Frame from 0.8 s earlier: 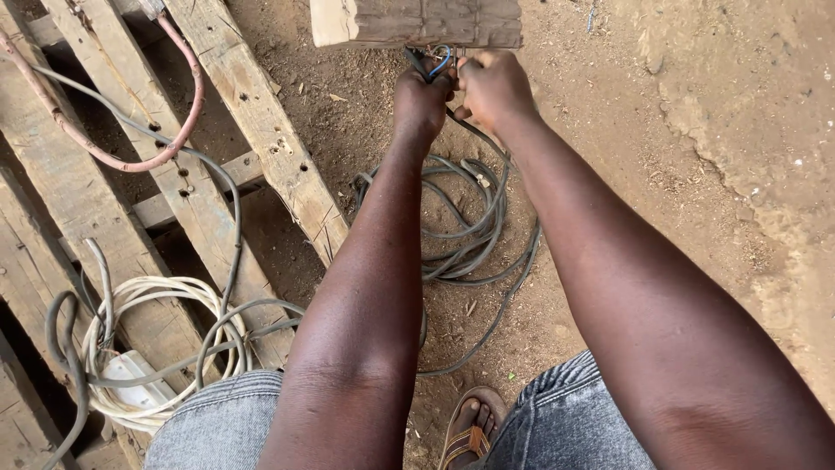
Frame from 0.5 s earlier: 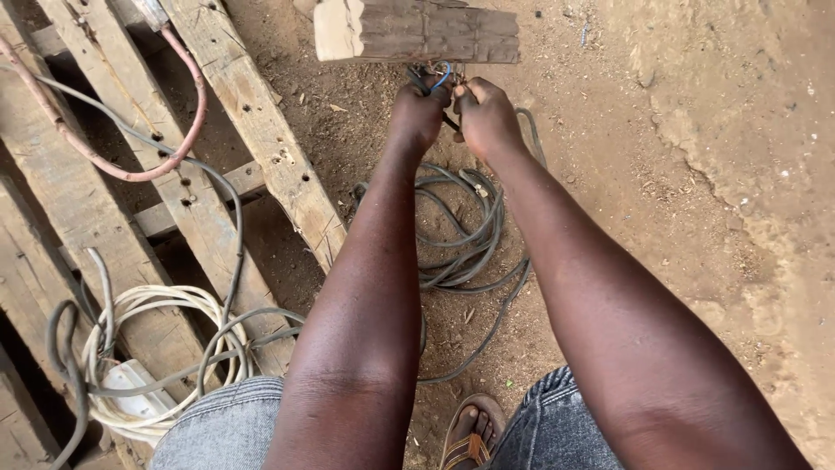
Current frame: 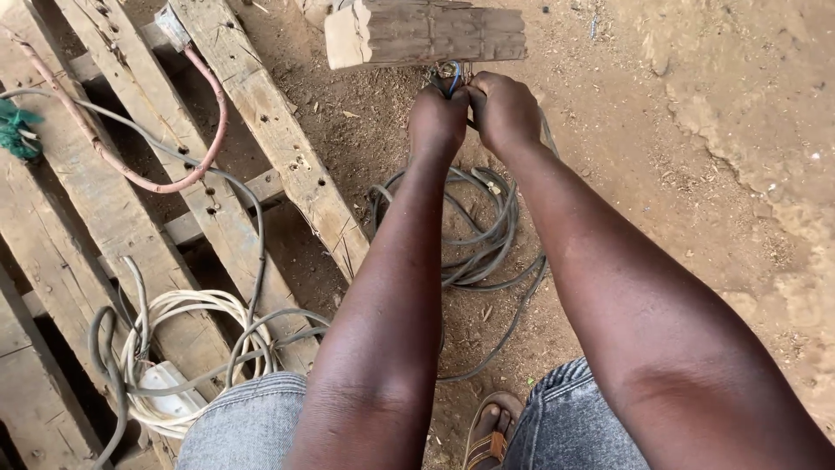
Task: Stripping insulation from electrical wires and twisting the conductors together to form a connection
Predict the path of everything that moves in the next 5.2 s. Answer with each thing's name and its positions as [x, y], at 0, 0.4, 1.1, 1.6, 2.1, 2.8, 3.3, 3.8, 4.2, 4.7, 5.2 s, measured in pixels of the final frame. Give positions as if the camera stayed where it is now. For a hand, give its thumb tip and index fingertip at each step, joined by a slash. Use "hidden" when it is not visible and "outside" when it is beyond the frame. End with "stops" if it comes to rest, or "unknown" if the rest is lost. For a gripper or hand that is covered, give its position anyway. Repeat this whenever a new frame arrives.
dark cable with stripped wire ends: [453, 91] [456, 91] [459, 87] [451, 102] [458, 89] [447, 80] [435, 85] [434, 92] [447, 86] [447, 85] [463, 92]
left hand: [462, 92]/[467, 92] [464, 93]/[463, 102] [459, 100]/[448, 85] [466, 108]/[464, 114] [452, 83]/[430, 101] [427, 74]/[433, 73] [432, 68]/[439, 78] [437, 69]/[441, 76] [448, 77]/[442, 74] [438, 72]/[438, 68] [435, 74]/[437, 90]
right hand: [471, 89]/[474, 110] [476, 99]/[471, 100] [474, 97]/[466, 92] [449, 78]/[452, 79] [456, 71]/[449, 85] [449, 76]/[460, 73] [445, 94]/[441, 101] [462, 71]/[455, 72] [454, 65]/[457, 73] [448, 74]/[453, 69] [467, 86]/[461, 80]

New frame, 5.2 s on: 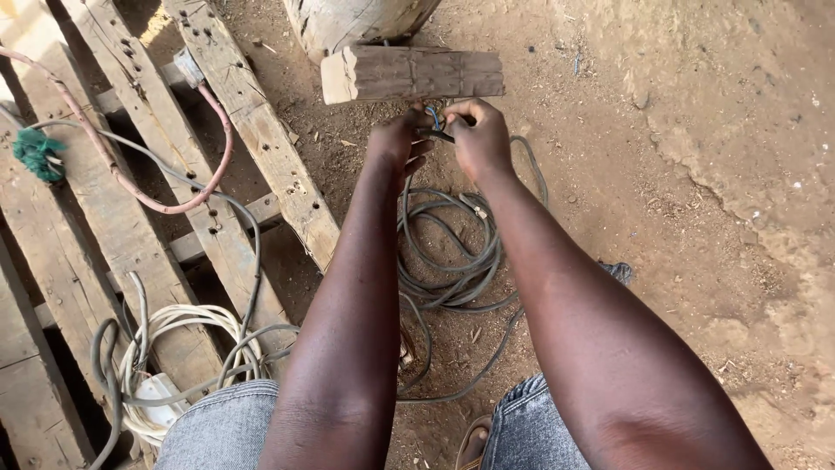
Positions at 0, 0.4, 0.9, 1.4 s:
dark cable with stripped wire ends: [438, 128] [444, 129] [414, 124] [242, 106]
left hand: [422, 109]/[425, 124] [438, 99]/[439, 123] [415, 104]/[410, 131] [88, 311]/[108, 342]
right hand: [450, 120]/[445, 115] [456, 124]/[450, 123] [445, 99]/[445, 89] [171, 246]/[184, 244]

